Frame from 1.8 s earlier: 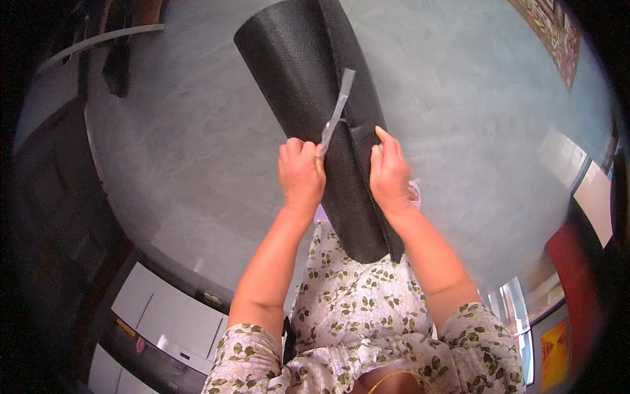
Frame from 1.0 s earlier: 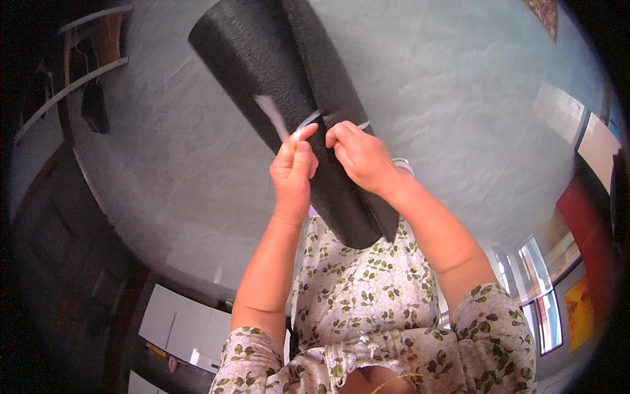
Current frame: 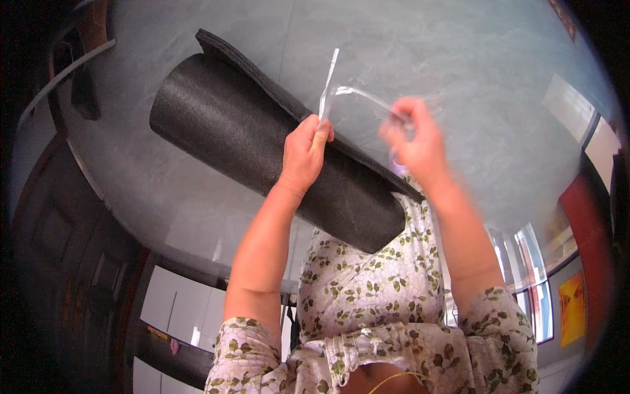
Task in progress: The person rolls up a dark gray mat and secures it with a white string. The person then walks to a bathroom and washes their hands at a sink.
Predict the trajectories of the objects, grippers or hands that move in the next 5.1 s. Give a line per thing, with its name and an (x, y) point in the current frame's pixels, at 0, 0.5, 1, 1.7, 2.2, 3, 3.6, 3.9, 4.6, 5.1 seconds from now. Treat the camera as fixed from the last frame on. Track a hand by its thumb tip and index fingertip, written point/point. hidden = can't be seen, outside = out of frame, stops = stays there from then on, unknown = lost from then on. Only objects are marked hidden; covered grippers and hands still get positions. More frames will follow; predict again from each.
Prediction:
rolled dark gray mat: (276, 146) (270, 153) (269, 148) (270, 156) (274, 159) (273, 153) (273, 157) (273, 154) (265, 164) (267, 159)
white string: (328, 103) (276, 115) (292, 115) (313, 142) (292, 149) (291, 146) (291, 155) (286, 153) (292, 171) (306, 168)
left hand: (327, 124)/(326, 137) (289, 129)/(296, 141) (298, 135)/(307, 142) (310, 146)/(307, 141) (299, 181)/(284, 153) (284, 152)/(288, 163) (283, 147)/(287, 160) (278, 144)/(283, 152) (268, 208)/(260, 211) (268, 167)/(280, 181)
right hand: (382, 129)/(392, 108) (379, 196)/(377, 175) (309, 143)/(300, 129) (288, 175)/(286, 169) (285, 160)/(286, 169) (298, 156)/(297, 150) (303, 159)/(285, 154) (294, 155)/(286, 149) (313, 129)/(308, 142) (327, 123)/(319, 133)

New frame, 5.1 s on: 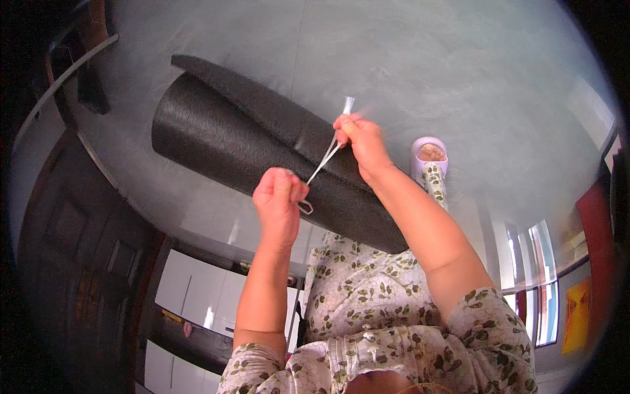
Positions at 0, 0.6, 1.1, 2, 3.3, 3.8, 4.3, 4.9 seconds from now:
rolled dark gray mat: (281, 156) (283, 149) (282, 147) (297, 148) (288, 136) stops
white string: (322, 164) (303, 148) (296, 140) (317, 135) (308, 132) (309, 143) (314, 150) (311, 145)
left hand: (281, 165)/(294, 179) (306, 150)/(314, 149) (263, 158)/(278, 151) (287, 104)/(277, 93) (308, 150)/(306, 156) (307, 151)/(307, 154) (308, 146)/(309, 149) (308, 142)/(309, 145)
right hand: (345, 116)/(337, 126) (324, 120)/(311, 112) (306, 146)/(302, 155) (313, 161)/(318, 157) (323, 146)/(312, 139) (320, 148)/(318, 142) (324, 153)/(312, 148) (320, 144)/(313, 140)

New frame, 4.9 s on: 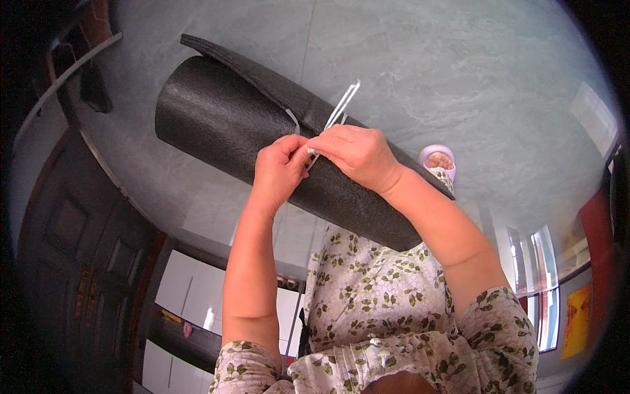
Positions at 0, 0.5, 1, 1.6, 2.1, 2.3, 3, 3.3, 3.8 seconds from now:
rolled dark gray mat: (290, 143) (296, 152) (294, 137) (297, 144) (308, 201) hidden (71, 255) (54, 238) (50, 230)
white string: (314, 150) (316, 164) (339, 128) (339, 138) (439, 205) (603, 261) (64, 268) (41, 229) (44, 219)
left hand: (311, 146)/(312, 149) (294, 146)/(295, 145) (250, 167)/(227, 151) (358, 280)/(363, 270) (310, 296)/(308, 285) (302, 330)/(299, 323) (198, 290)/(198, 284) (185, 284)/(186, 279) (180, 274)/(181, 270)
right hand: (323, 148)/(316, 145) (336, 188)/(336, 184) (365, 165)/(357, 151) (339, 147)/(342, 140) (418, 261)/(436, 246) unknown

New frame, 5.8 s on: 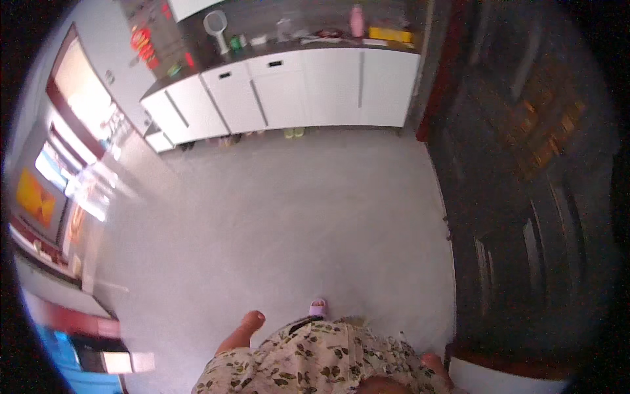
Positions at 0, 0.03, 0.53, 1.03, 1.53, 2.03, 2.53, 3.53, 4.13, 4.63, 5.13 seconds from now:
left hand: (266, 316)/(266, 317) (264, 314)/(263, 315) (257, 300)/(243, 294) (278, 335)/(277, 336) (189, 286)/(190, 288) (183, 274)/(185, 277) (142, 259)/(144, 262) (82, 200)/(82, 201) (76, 182)/(76, 181) (69, 206)/(70, 207) (60, 214)/(61, 216)
right hand: (418, 335)/(418, 335) (419, 330)/(418, 329) (386, 253)/(384, 252) (335, 186)/(335, 185) (238, 188)/(240, 189) (203, 168)/(207, 168) (135, 195)/(136, 197) (107, 190)/(109, 192) (92, 177)/(94, 179) (92, 180)/(94, 181) (81, 194)/(83, 195)

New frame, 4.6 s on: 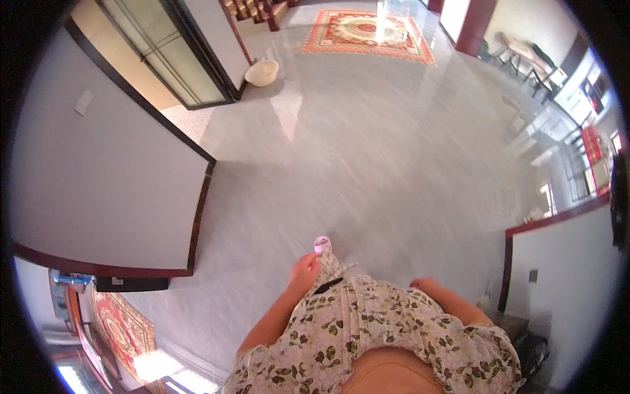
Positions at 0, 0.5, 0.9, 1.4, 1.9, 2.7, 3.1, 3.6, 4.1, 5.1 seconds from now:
left hand: (319, 264)/(319, 255) (285, 201)/(283, 193) (276, 157)/(275, 151) (263, 117)/(261, 113) (250, 88)/(248, 86) (240, 134)/(236, 140) (227, 150)/(228, 156) (170, 85)/(167, 88) (136, 103)/(134, 109) (90, 153)/(89, 157)
right hand: (411, 289)/(409, 288) (382, 211)/(381, 212) (386, 172)/(386, 175) (349, 118)/(349, 121) (333, 106)/(334, 109) (300, 56)/(300, 57) (243, 75)/(243, 77) (213, 73)/(213, 75) (171, 90)/(171, 92) (112, 123)/(108, 127)

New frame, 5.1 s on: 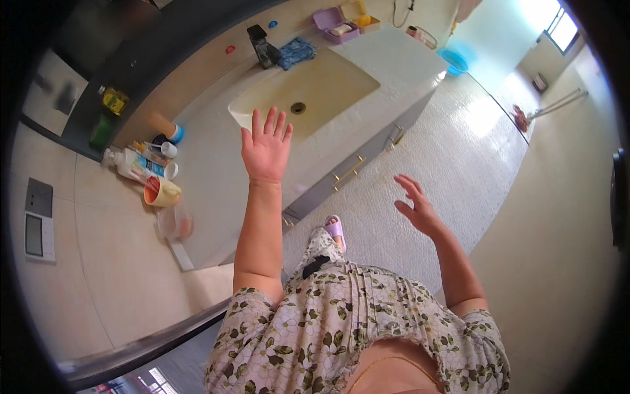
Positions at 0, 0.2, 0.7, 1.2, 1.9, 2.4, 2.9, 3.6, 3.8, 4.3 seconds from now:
left hand: (242, 125)/(259, 108) (248, 109)/(258, 100) (263, 95)/(268, 93) (267, 96)/(270, 94) (276, 88)/(278, 95) (281, 90)/(284, 96) (275, 86)/(272, 93) (278, 91)/(281, 98) (276, 91)/(273, 96) (280, 83)/(284, 92)
right hand: (397, 203)/(396, 180) (370, 129)/(364, 108) (277, 61)/(263, 55) (288, 69)/(285, 70) (282, 94)/(279, 104) (281, 82)/(277, 94) (279, 93)/(272, 97) (280, 89)/(274, 98) (278, 95)/(273, 93) (286, 87)/(280, 94)

